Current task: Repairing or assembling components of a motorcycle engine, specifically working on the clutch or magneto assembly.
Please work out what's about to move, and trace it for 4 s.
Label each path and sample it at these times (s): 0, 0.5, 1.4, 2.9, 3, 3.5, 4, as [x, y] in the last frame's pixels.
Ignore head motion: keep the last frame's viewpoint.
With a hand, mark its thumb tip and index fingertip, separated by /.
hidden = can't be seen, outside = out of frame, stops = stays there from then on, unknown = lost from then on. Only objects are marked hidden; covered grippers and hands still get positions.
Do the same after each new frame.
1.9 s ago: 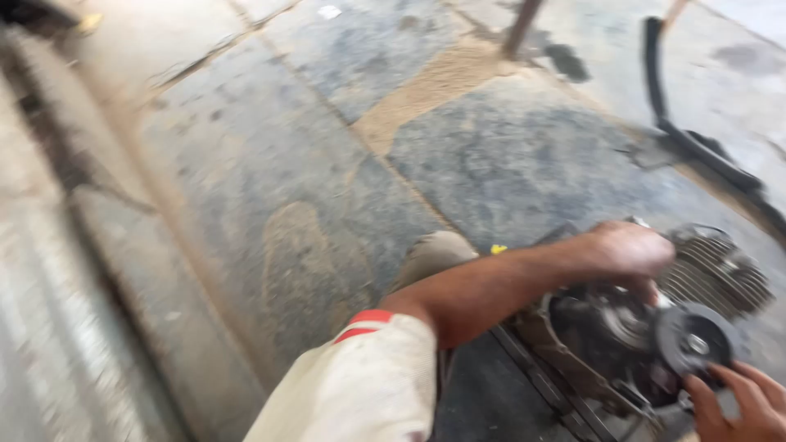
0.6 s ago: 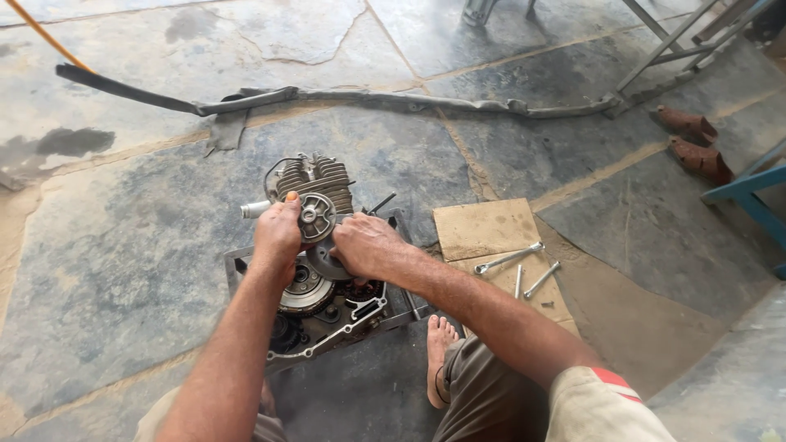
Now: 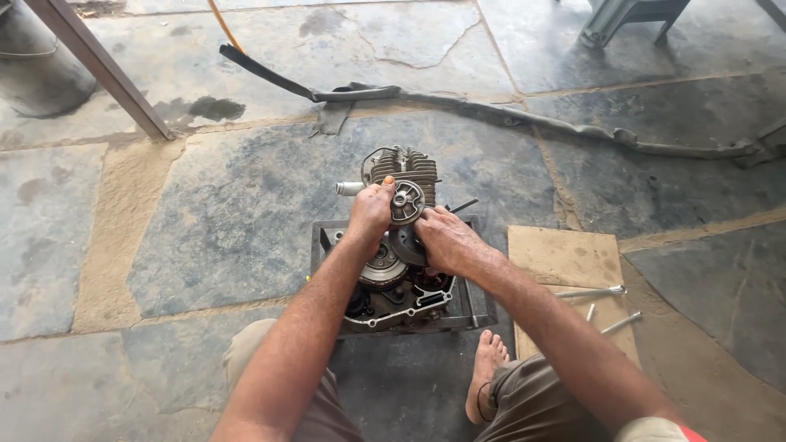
round spoked metal cover plate: [404, 201] [404, 200] [402, 199] [389, 194] [386, 193] [368, 202] [381, 249]
left hand: [389, 178]/[398, 195] [388, 179]/[397, 194] [383, 179]/[395, 193] [398, 201]/[389, 176] [393, 196]/[382, 173] [377, 202]/[367, 177] [392, 230]/[390, 225]
right hand: [431, 261]/[420, 231] [409, 247]/[417, 229] [423, 242]/[424, 234] [516, 239]/[521, 217] [516, 241]/[520, 219] [535, 228]/[540, 208] [613, 249]/[622, 253]

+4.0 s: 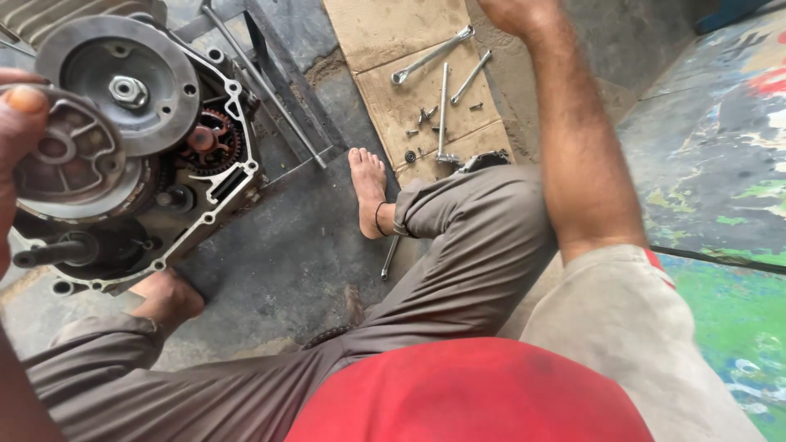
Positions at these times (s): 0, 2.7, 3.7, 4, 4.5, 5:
long silver ring spanner: [432, 55] hidden outside [238, 50] [241, 160] [260, 151]
left hand: [41, 99]/[41, 80] [131, 135]/outside [134, 199]/outside [131, 197]/outside [129, 197]/outside [110, 194]/outside

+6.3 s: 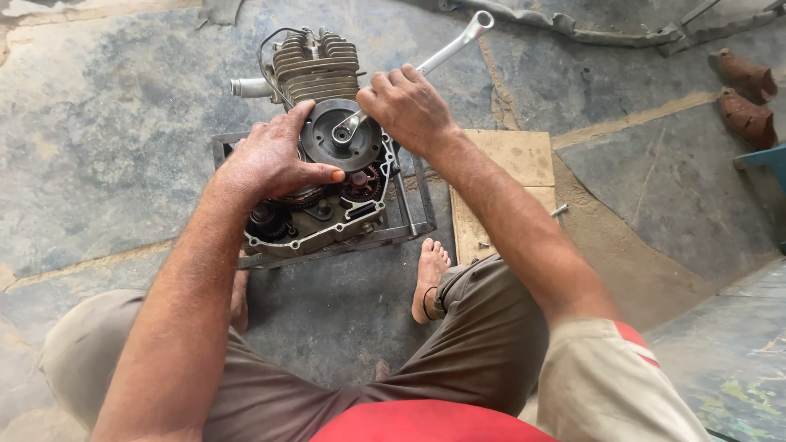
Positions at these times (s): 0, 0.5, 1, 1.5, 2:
long silver ring spanner: [415, 74] [414, 63] [417, 82] [424, 97] [452, 107]
left hand: [342, 185]/[307, 101] [353, 188]/[316, 102] [358, 194]/[318, 100] [362, 197]/[318, 112] [367, 200]/[327, 117]
right hand: [375, 96]/[378, 97] [377, 97]/[372, 90] [383, 103]/[368, 89] [383, 114]/[377, 103] [391, 127]/[396, 120]

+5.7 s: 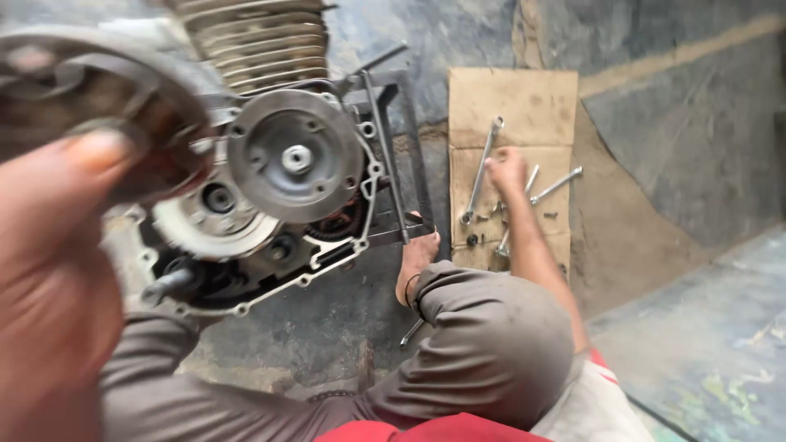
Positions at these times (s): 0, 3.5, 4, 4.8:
round spoked metal cover plate: [92, 113] [445, 293] [413, 263] [465, 183]
right hand: [491, 158]/[501, 148] [414, 345]/[429, 312] [378, 325]/[392, 279] [430, 259]/[478, 214]

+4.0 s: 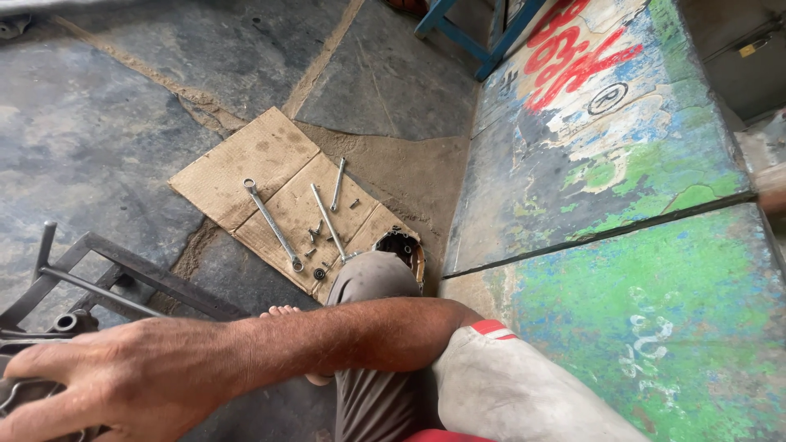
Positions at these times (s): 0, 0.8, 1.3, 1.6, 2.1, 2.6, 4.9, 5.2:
round spoked metal cover plate: [31, 398] outside outside outside outside outside hidden hidden
right hand: outside/[2, 428] [38, 383]/outside outside [38, 441]/outside outside [22, 432]/outside [22, 422]/outside [3, 434]/outside

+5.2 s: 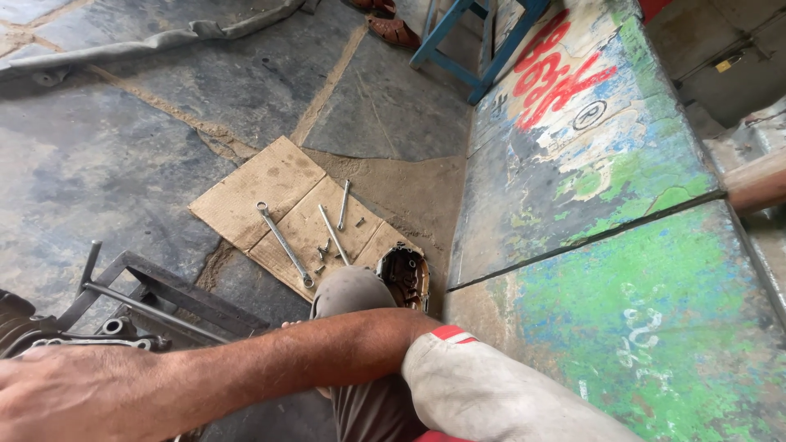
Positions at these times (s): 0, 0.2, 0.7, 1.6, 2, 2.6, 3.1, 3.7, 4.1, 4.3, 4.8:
round spoked metal cover plate: hidden hidden hidden [2, 424] [4, 425] [2, 420] outside outside stops
left hand: [49, 356]/[22, 330] [90, 320]/[67, 299] outside outside outside outside [37, 430]/outside [55, 438]/outside [94, 417]/outside [91, 430]/outside [78, 437]/outside
right hand: outside outside [15, 432]/[12, 426] [40, 402]/[32, 400] [40, 404]/[36, 398] [42, 397]/[37, 389] [220, 56]/[213, 71] [219, 175]/[224, 175] [263, 208]/[263, 197] [267, 208]/[267, 195] [276, 207]/[277, 195]

